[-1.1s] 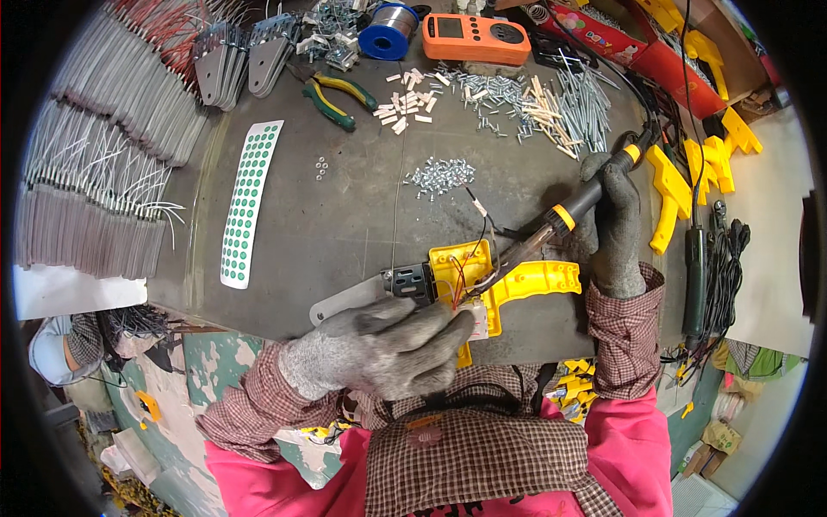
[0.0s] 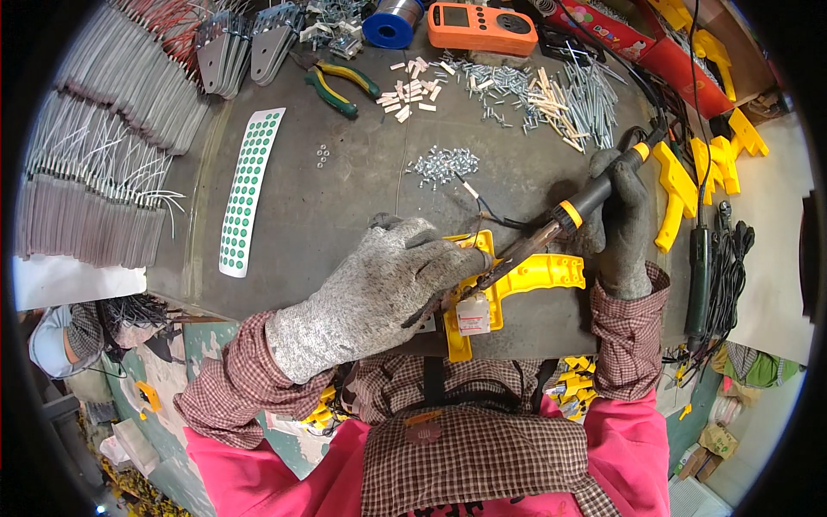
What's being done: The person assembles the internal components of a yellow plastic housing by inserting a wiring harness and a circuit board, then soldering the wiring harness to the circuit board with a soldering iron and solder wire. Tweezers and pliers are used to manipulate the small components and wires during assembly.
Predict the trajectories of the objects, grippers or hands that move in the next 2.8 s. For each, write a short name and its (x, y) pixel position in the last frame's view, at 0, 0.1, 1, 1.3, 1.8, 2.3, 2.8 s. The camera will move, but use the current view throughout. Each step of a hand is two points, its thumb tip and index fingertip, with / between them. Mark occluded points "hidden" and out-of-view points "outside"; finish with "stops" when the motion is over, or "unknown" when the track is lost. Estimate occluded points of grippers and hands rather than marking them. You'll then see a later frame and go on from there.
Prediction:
black and yellow soldering iron: (575, 211) (575, 210) (577, 204) (612, 210) (605, 249) stops
left hand: (438, 295)/(478, 260) (439, 296)/(478, 261) (452, 306)/(515, 266) (450, 307)/(513, 270) (442, 317)/(507, 272) (446, 321)/(515, 268) (451, 317)/(519, 269)
right hand: (623, 161)/(592, 164) (622, 161)/(591, 164) (622, 156)/(595, 159) (659, 172)/(633, 169) (662, 223)/(633, 217) (664, 228)/(635, 226) (663, 228)/(636, 224)

